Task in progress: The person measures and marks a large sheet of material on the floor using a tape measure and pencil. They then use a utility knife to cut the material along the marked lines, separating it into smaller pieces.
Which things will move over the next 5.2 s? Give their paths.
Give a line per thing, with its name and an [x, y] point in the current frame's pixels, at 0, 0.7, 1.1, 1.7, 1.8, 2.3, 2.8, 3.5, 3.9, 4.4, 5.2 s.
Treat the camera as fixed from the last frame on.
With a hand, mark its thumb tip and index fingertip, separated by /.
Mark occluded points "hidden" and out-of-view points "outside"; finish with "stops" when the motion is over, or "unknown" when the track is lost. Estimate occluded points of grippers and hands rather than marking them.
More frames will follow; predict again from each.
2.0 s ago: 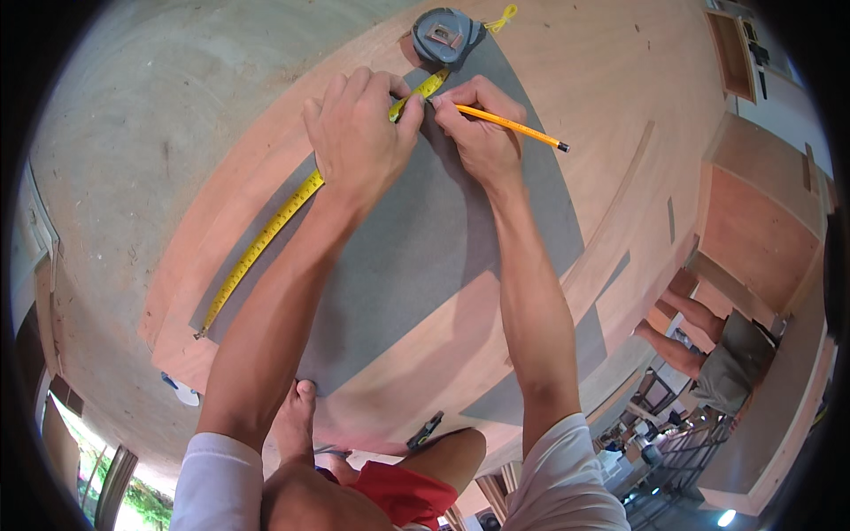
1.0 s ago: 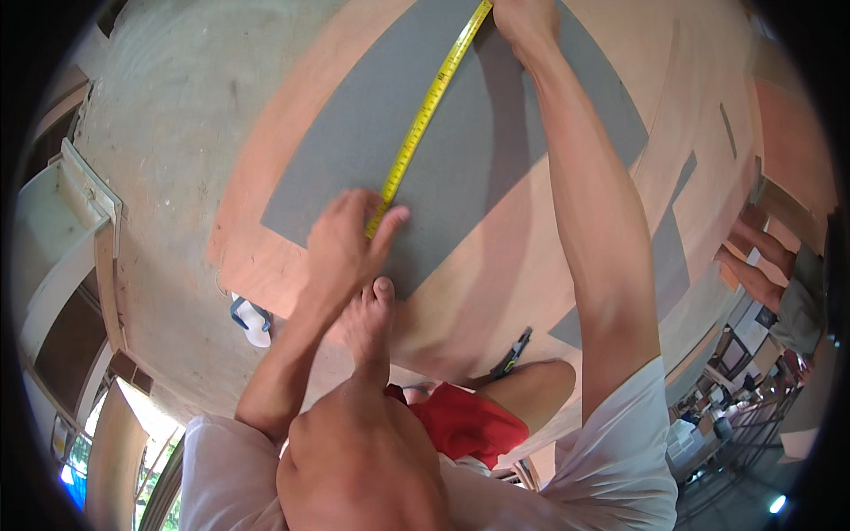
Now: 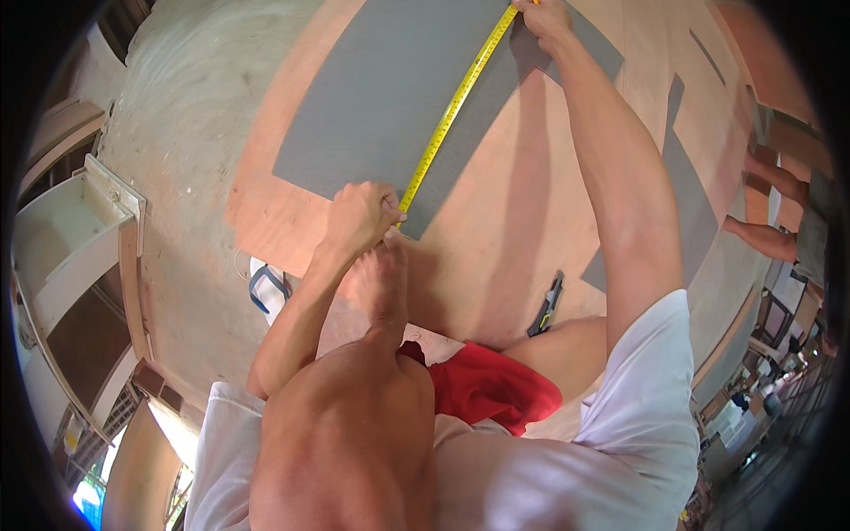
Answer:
tape measure: [502, 24] outside outside [533, 5] [520, 46] [499, 74] [494, 76] [503, 75] [497, 80] [537, 0] outside
yellow pencil: [535, 3] [551, 8] [557, 4] [558, 13] hidden hidden hidden hidden hidden [566, 10] [565, 8]
left hand: [403, 214]/[389, 216] [413, 216]/[401, 216] [419, 210]/[405, 200] [522, 111]/[513, 107] [500, 100]/[493, 97] [485, 99]/[472, 94] [485, 104]/[468, 99] [485, 108]/[475, 93] [479, 110]/[475, 91] [507, 89]/[519, 66] [536, 67]/[528, 33]
right hand: outside/[520, 5] [524, 10]/[534, 18] [531, 23]/[545, 29] [542, 27]/[556, 35] [537, 19]/[549, 28] [541, 15]/[546, 24] [540, 12]/[546, 20] [544, 16]/[549, 24] [543, 17]/[548, 26] [542, 20]/[549, 28] [532, 22]/[552, 35]

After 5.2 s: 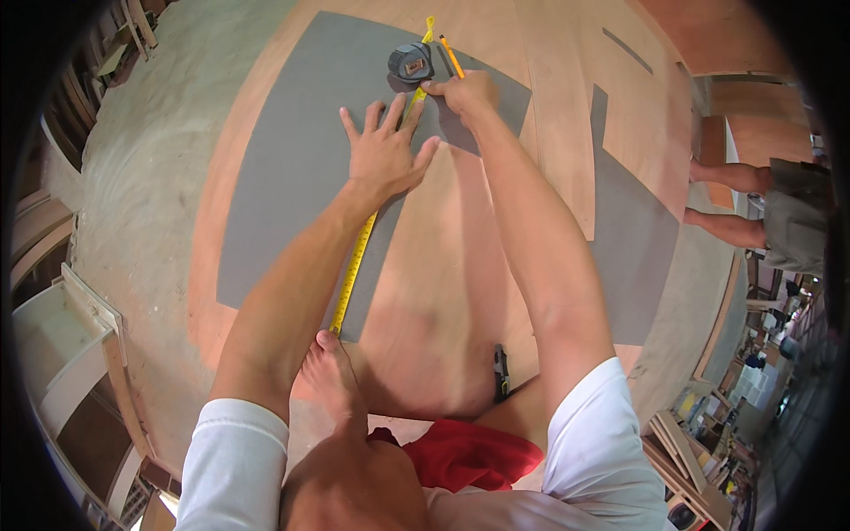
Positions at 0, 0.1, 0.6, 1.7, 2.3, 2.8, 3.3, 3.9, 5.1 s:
tape measure: [412, 62] [414, 61] [403, 53] [410, 56] [409, 55] [408, 53] [407, 50] [381, 58] [268, 224]
yellow pencil: [453, 58] [454, 59] [466, 56] [478, 88] [474, 87] [475, 86] [522, 126] [505, 296] [442, 214]
right hand: [423, 86]/[447, 92] [422, 87]/[448, 92] [441, 71]/[451, 89] [433, 90]/[440, 96] [432, 93]/[442, 97] [431, 90]/[443, 98] [494, 129]/[478, 139] [494, 306]/[501, 304] [449, 234]/[466, 221]

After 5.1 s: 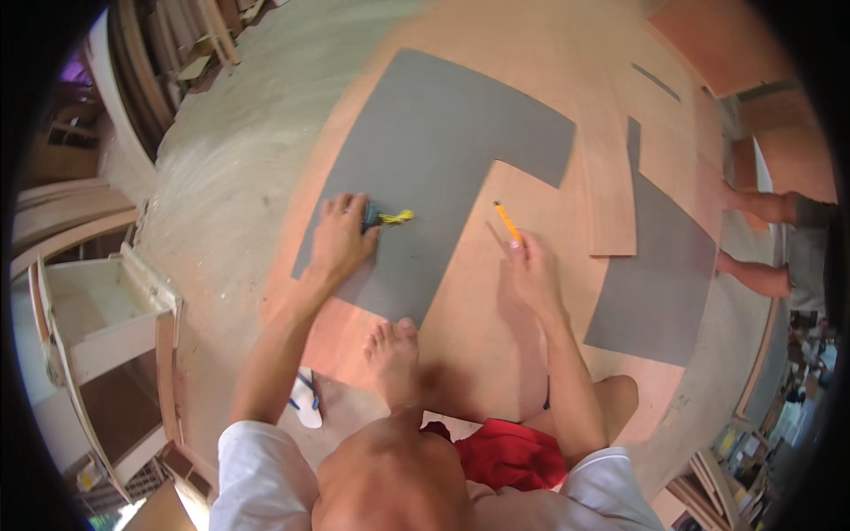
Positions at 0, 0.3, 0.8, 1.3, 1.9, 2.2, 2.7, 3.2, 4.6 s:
tape measure: [367, 215] [255, 206] [219, 322] stops
yellow pencil: [510, 226] [622, 212] [596, 142] [578, 299] [597, 266] [621, 196] [657, 263] [501, 353] [465, 329]
large notched grey laminate sheet: [418, 173] [418, 173] [429, 168] [472, 177] [463, 200] [400, 158] stops
long plywood plank: [604, 146] [604, 146] [604, 146] [604, 146] [604, 146] [606, 150] [628, 199] [538, 219] [499, 210]
left hand: [373, 231]/[359, 191] [260, 214]/[252, 192] [370, 190]/[326, 178] [328, 207]/[278, 194] [354, 171]/[317, 136] [473, 303]/[498, 272] [489, 282]/[512, 259] [506, 154]/[489, 159] [492, 162]/[478, 132]
right hand: [516, 242]/[529, 234] [597, 224]/[615, 219] [560, 142]/[565, 149] [553, 284]/[554, 281] [563, 275]/[584, 276] [585, 227]/[627, 218] [604, 270]/[644, 280] [466, 348]/[518, 352] [440, 339]/[490, 343]

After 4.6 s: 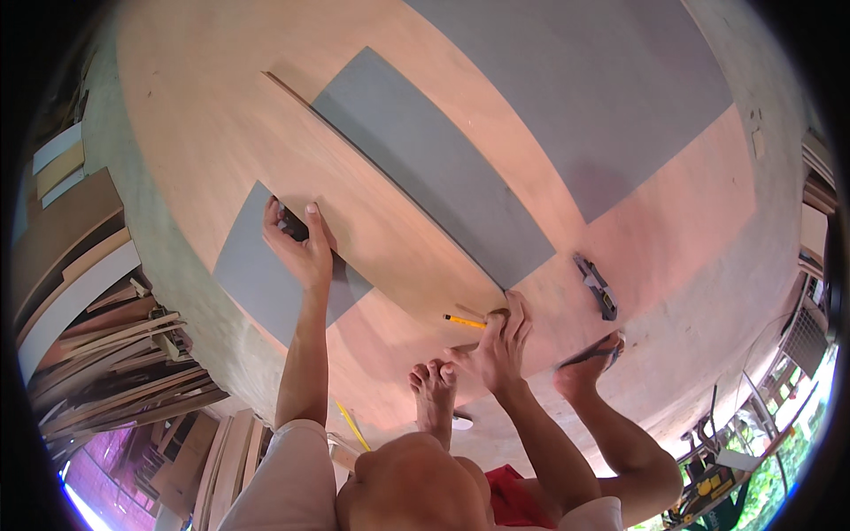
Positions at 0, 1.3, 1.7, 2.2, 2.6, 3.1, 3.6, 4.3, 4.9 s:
yellow pencil: [466, 321] [459, 339] [453, 337] [447, 339] [447, 342] [449, 339] [450, 333] [457, 325] [482, 312]
long plywood plank: [372, 219] [390, 250] [381, 247] [376, 248] [376, 246] [378, 245] [376, 242] [381, 234] [400, 243]
left hand: [314, 206]/[280, 200] [293, 118]/[257, 108] [291, 114]/[257, 105] [287, 115]/[255, 107] [291, 116]/[254, 108] [293, 115]/[257, 108] [293, 115]/[258, 107] [303, 114]/[264, 108] [306, 113]/[268, 106]
right hand: [459, 343]/[493, 318] [464, 354]/[486, 337] [462, 353]/[481, 337] [457, 351]/[475, 340] [457, 356]/[477, 341] [459, 356]/[479, 339] [460, 350]/[478, 339] [458, 355]/[483, 326] [465, 345]/[500, 312]

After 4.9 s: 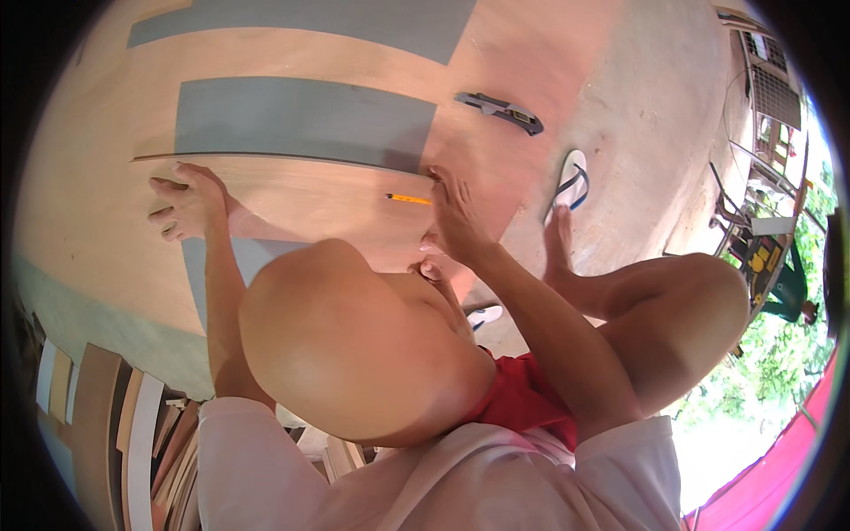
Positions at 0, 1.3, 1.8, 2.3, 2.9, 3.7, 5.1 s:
yellow pencil: [410, 199] [498, 72] stops
utility knife: [501, 112] [496, 123] outside [372, 95] [205, 135] [181, 153] [180, 153]
left hand: [177, 165]/[152, 185] [190, 149]/[161, 169] [176, 164]/[150, 184] [184, 163]/[159, 184] [185, 176]/[166, 179] [187, 169]/[166, 173] [186, 169]/[166, 176]
right hand: [425, 238]/[431, 190] [510, 141]/[515, 127] outside [402, 112]/[398, 102] [234, 139]/[245, 129] [214, 155]/[215, 140] [213, 154]/[217, 140]

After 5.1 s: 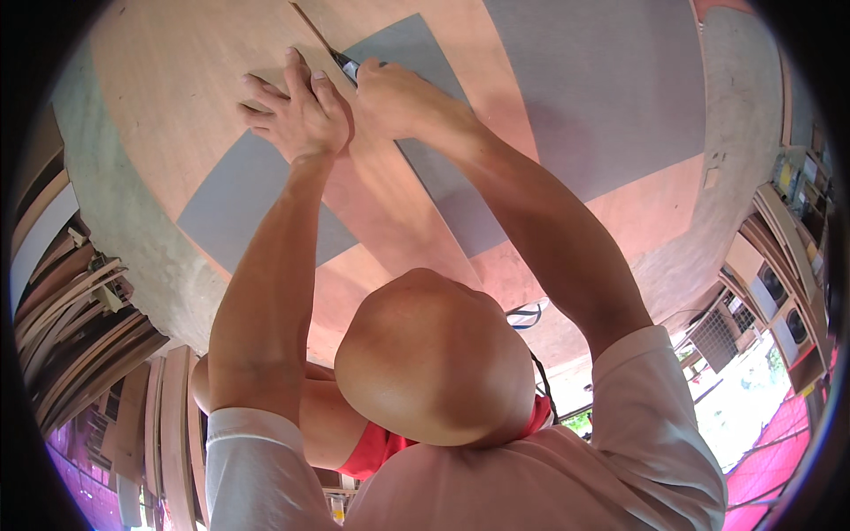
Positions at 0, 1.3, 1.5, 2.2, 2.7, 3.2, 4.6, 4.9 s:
large notched grey laminate sheet: [239, 199] [239, 199] [239, 199] [239, 199] [239, 199] [239, 199] [315, 166] [304, 177]
long plywood plank: [372, 192] [372, 192] [372, 192] [372, 192] [372, 192] [361, 147] [457, 88] [457, 88]
utility knife: [349, 68] [523, 269] stops
small grey laminate strip: hidden [425, 118] [427, 119] [432, 111] [610, 76] stops
left hand: [322, 74]/[293, 51] [319, 75]/[291, 51] [319, 75]/[291, 52] [319, 77]/[287, 55] [319, 71]/[286, 48] [305, 119]/[274, 60] [266, 196]/[224, 165] [229, 191]/[176, 192]
right hand: [365, 100]/[375, 89] [466, 190]/[509, 164] [467, 168]/[506, 160] [499, 188]/[505, 159] [565, 150]/[599, 135] [399, 261]/[416, 209] [467, 209]/[485, 176] [420, 257]/[446, 221]

